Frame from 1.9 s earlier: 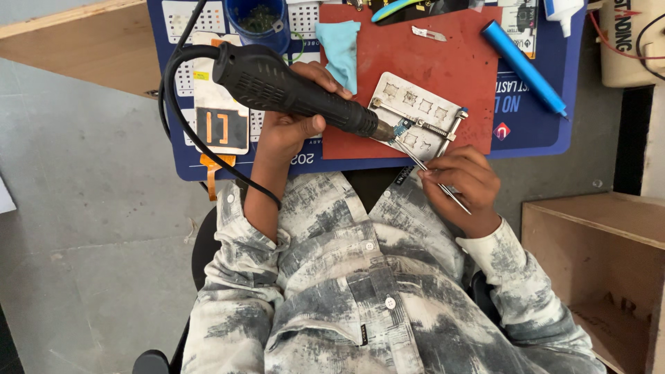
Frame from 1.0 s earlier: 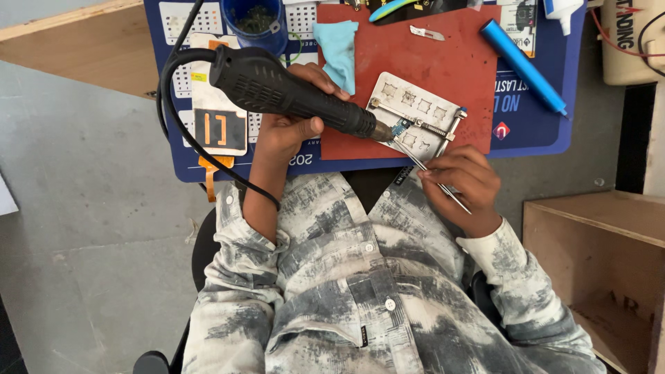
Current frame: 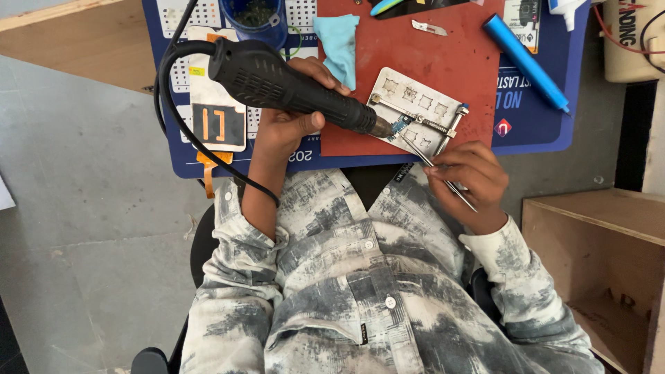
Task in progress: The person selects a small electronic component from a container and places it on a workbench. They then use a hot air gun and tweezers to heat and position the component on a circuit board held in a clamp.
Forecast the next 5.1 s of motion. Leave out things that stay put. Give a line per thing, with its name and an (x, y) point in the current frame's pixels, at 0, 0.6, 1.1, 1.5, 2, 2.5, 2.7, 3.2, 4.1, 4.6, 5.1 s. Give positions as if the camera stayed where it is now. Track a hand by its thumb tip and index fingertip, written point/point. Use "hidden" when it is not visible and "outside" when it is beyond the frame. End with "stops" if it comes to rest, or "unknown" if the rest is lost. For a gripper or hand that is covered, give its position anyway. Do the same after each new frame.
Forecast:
black hot air gun: (293, 89) (293, 87) (293, 88) (292, 86) (292, 85) (289, 84) (289, 82) (284, 82) stops
metal tweezers: (437, 172) (436, 172) (436, 172) (436, 172) (437, 170) (436, 169) (437, 168) (437, 168) (432, 171) (427, 170) (425, 169)
left hand: (328, 120)/(328, 86) (330, 116)/(327, 82) (329, 117)/(327, 83) (329, 117)/(327, 83) (329, 115)/(326, 81) (329, 116)/(324, 80) (330, 113)/(323, 78) (328, 113)/(320, 80) (325, 112)/(318, 79) stops
right hand: (426, 170)/(437, 173) (425, 171)/(433, 172) (425, 171)/(433, 173) (425, 169)/(433, 173) (425, 168)/(433, 171) (424, 167)/(436, 172) (424, 167)/(438, 173) (421, 161)/(438, 171) (420, 168)/(433, 174) (416, 171)/(427, 173) (413, 168)/(425, 174)

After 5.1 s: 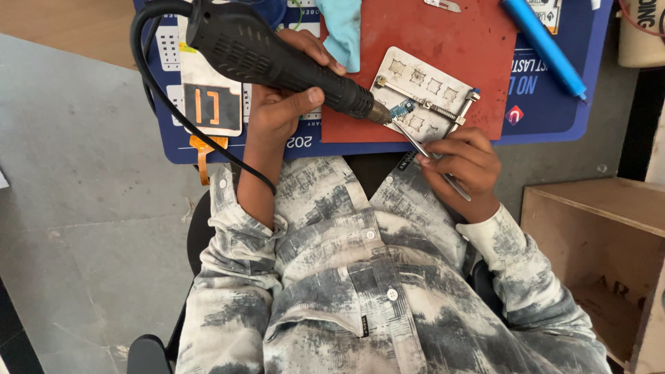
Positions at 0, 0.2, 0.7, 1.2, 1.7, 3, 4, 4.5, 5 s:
left hand: (326, 95)/(317, 61) (324, 93)/(316, 59) (318, 91)/(310, 57) (319, 90)/(309, 58) (319, 89)/(309, 56) (322, 82)/(312, 52) stops

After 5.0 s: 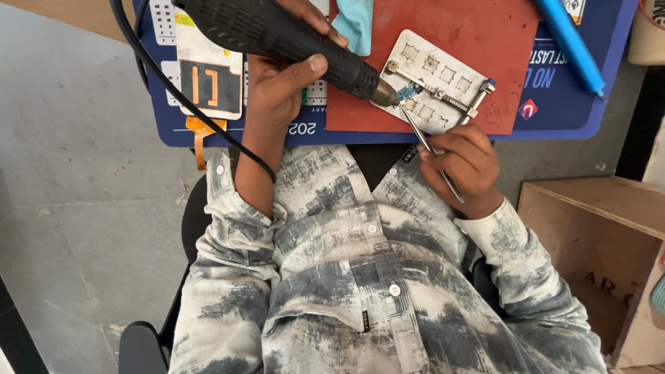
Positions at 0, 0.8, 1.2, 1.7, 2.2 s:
black hot air gun: (279, 32) (277, 34) (282, 42) (290, 43) (292, 44)

